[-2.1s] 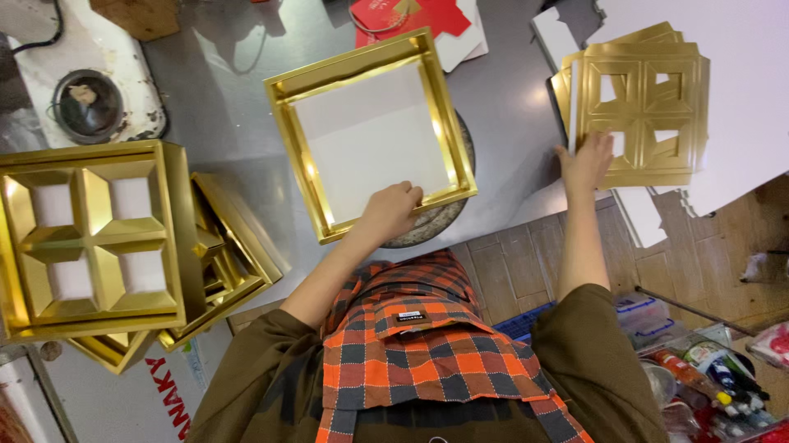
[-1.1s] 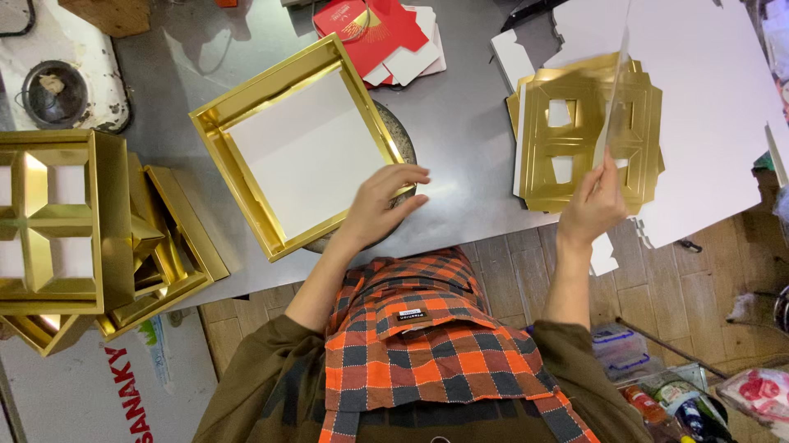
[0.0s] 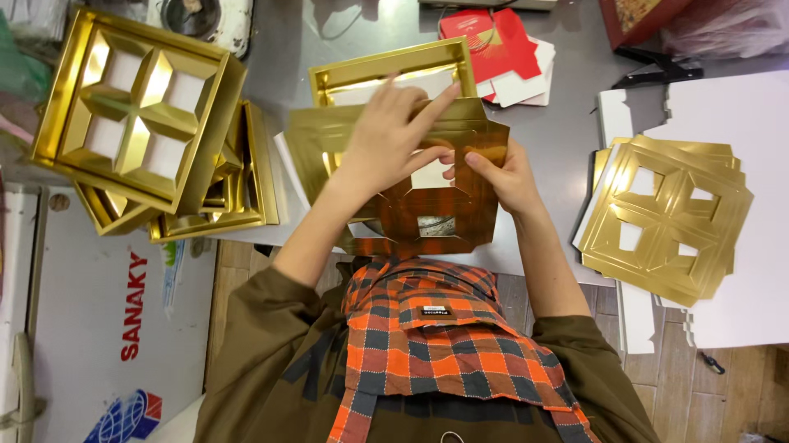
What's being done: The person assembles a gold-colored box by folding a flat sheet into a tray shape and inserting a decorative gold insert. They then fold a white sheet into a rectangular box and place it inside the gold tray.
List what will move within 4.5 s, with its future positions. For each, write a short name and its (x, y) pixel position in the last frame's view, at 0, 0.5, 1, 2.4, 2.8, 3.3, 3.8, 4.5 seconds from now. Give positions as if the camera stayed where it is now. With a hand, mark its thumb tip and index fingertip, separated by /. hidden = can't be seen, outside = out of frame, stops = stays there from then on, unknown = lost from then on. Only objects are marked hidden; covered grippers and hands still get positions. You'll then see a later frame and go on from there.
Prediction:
gold four-window insert: (397, 175) (407, 193) (416, 205) (427, 205) (442, 204) (448, 218) (444, 177) (438, 196)
left hand: (447, 151)/(455, 83) (471, 174)/(450, 148) (439, 179)/(416, 167) (485, 163)/(469, 134) (457, 156)/(433, 142) (454, 180)/(428, 161) (484, 119)/(462, 48) (496, 166)/(490, 132)
right hand: (472, 154)/(463, 141) (483, 158)/(485, 144) (472, 171)/(484, 158) (504, 135)/(509, 136) (527, 142)/(528, 142) (481, 175)/(487, 151) (499, 136)/(499, 116) (511, 144)/(517, 140)

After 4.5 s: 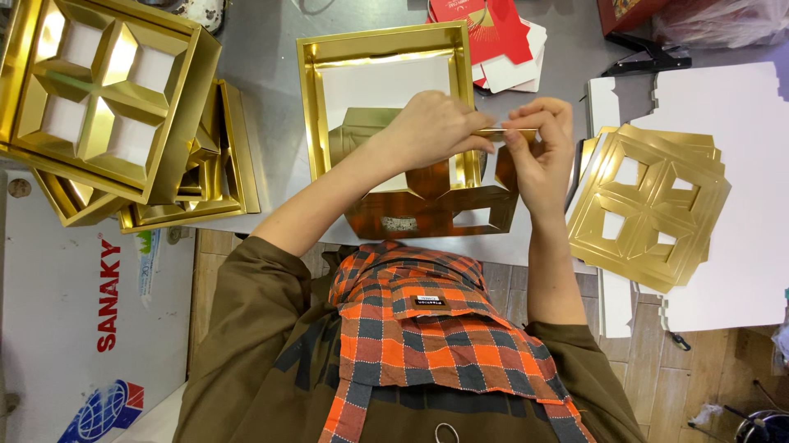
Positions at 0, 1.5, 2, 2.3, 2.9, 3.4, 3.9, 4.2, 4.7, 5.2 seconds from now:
gold four-window insert: (432, 182) (470, 199) (424, 210) (432, 211) (443, 219) (453, 214) (455, 214) (452, 215) (452, 212) (459, 202)
left hand: (491, 153)/(486, 116) (513, 143)/(506, 89) (502, 161)/(486, 122) (494, 158)/(490, 127) (442, 145)/(428, 147) (413, 146)/(405, 123) (425, 152)/(442, 122) (434, 140)/(439, 123) (443, 135)/(436, 119) (449, 127)/(440, 65)
right hand: (508, 129)/(514, 126) (528, 147)/(526, 137) (519, 150)/(514, 125) (531, 146)/(531, 145) (548, 145)/(544, 148) (557, 141)/(552, 149) (510, 158)/(533, 123) (469, 171)/(478, 122) (451, 138)/(460, 128) (473, 119)/(479, 105)

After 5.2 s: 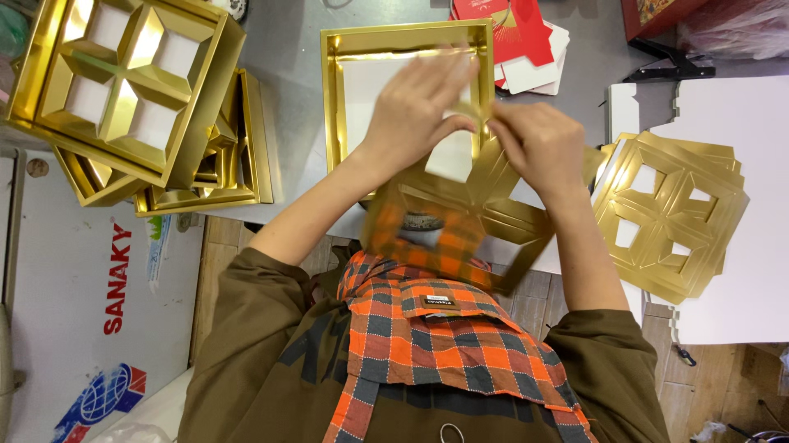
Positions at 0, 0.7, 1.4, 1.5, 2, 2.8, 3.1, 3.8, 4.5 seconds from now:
gold four-window insert: (475, 203) (415, 195) (418, 100) (421, 101) (415, 118) (430, 125) (432, 127) (426, 183) (423, 193)
left hand: (469, 128)/(464, 65) (467, 126)/(453, 117) (478, 102)/(458, 37) (473, 106)/(463, 45) (460, 104)/(452, 110) (468, 134)/(461, 125) (453, 136)/(450, 135) (473, 117)/(482, 78) (452, 126)/(448, 96)
right hand: (492, 120)/(499, 106) (493, 128)/(492, 112) (523, 129)/(530, 119) (518, 135)/(525, 125) (479, 155)/(494, 110) (499, 129)/(498, 123) (497, 137)/(534, 96) (502, 127)/(510, 94) (495, 142)/(510, 107)

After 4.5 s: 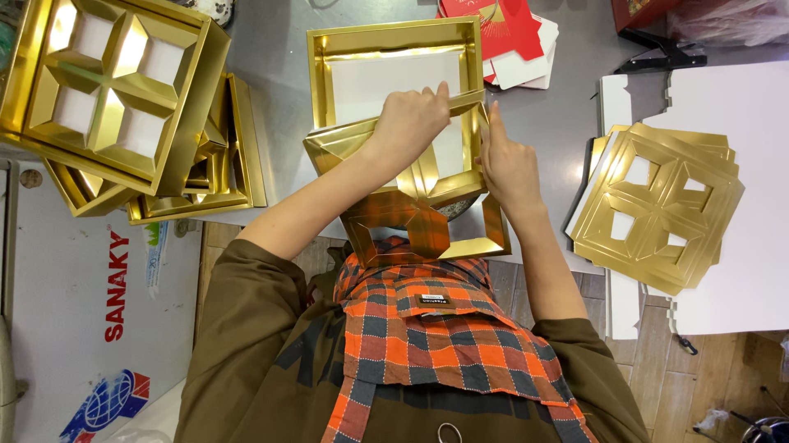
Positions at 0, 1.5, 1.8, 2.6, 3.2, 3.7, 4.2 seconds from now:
gold four-window insert: (413, 191) (394, 121) (415, 111) (431, 114) (431, 139) (417, 182) (416, 185)
left hand: (440, 122)/(435, 93) (452, 115)/(442, 121) (465, 132)/(458, 111) (452, 122)/(459, 114) (474, 164)/(466, 164) (460, 123)/(467, 73) (444, 107)/(456, 84)
right hand: (483, 137)/(498, 102) (462, 136)/(474, 117) (482, 127)/(491, 119) (485, 127)/(496, 114) (498, 112)/(518, 85) (492, 125)/(510, 88) (482, 127)/(506, 96)

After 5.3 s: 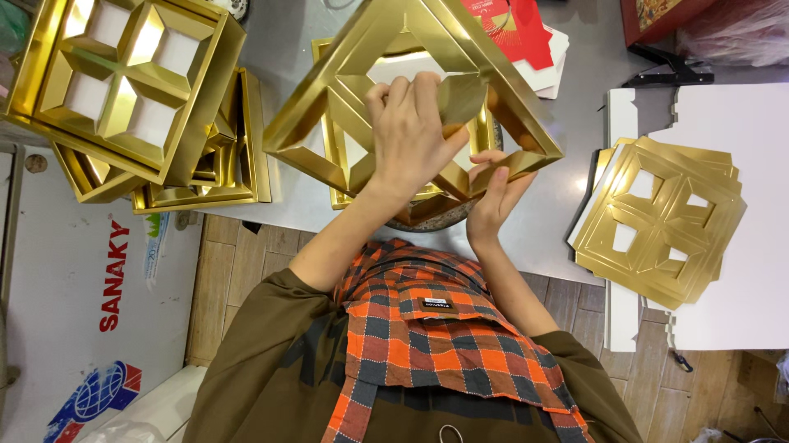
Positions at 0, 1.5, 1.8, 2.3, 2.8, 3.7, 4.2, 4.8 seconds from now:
gold four-window insert: (413, 105) (428, 146) (426, 144) (414, 187) (412, 190) (454, 106) (428, 136) (413, 110)
left hand: (462, 123)/(436, 83) (472, 164)/(477, 148) (471, 164)/(468, 164) (461, 121)/(463, 102) (455, 110)/(459, 103) (468, 121)/(454, 103) (462, 141)/(464, 137) (449, 142)/(459, 94)
right hand: (505, 167)/(516, 145) (511, 111)/(537, 74) (512, 118)/(543, 76) (488, 147)/(503, 96) (488, 152)/(499, 104) (525, 163)/(564, 135) (483, 157)/(500, 147) (471, 142)/(482, 132)

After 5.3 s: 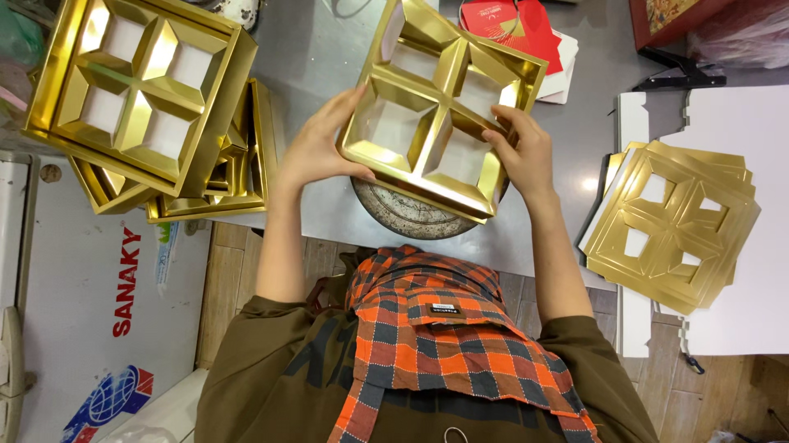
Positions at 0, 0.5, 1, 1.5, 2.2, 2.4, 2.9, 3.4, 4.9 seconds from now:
square gold tray with white bottom: (449, 113) (461, 121) (469, 122) (463, 119) (452, 116) (448, 112) (448, 112) (448, 112) (356, 108)
gold four-window insert: (441, 105) (455, 130) (466, 118) (458, 125) (449, 123) (448, 121) (444, 113) (446, 111) (341, 120)
left hand: (370, 180)/(360, 84) (388, 192)/(382, 120) (390, 175)/(384, 115) (420, 189)/(458, 108) (423, 131)/(422, 122) (437, 75)/(427, 76) (423, 73)/(425, 47) (432, 75)/(434, 55) (259, 184)/(238, 144)
right hand: (486, 135)/(496, 112) (510, 154)/(521, 128) (479, 201)/(513, 142) (468, 194)/(488, 132) (474, 133)/(476, 122) (471, 107)/(483, 87) (470, 83)/(476, 49) (487, 73)/(490, 47) (440, 152)/(451, 89)

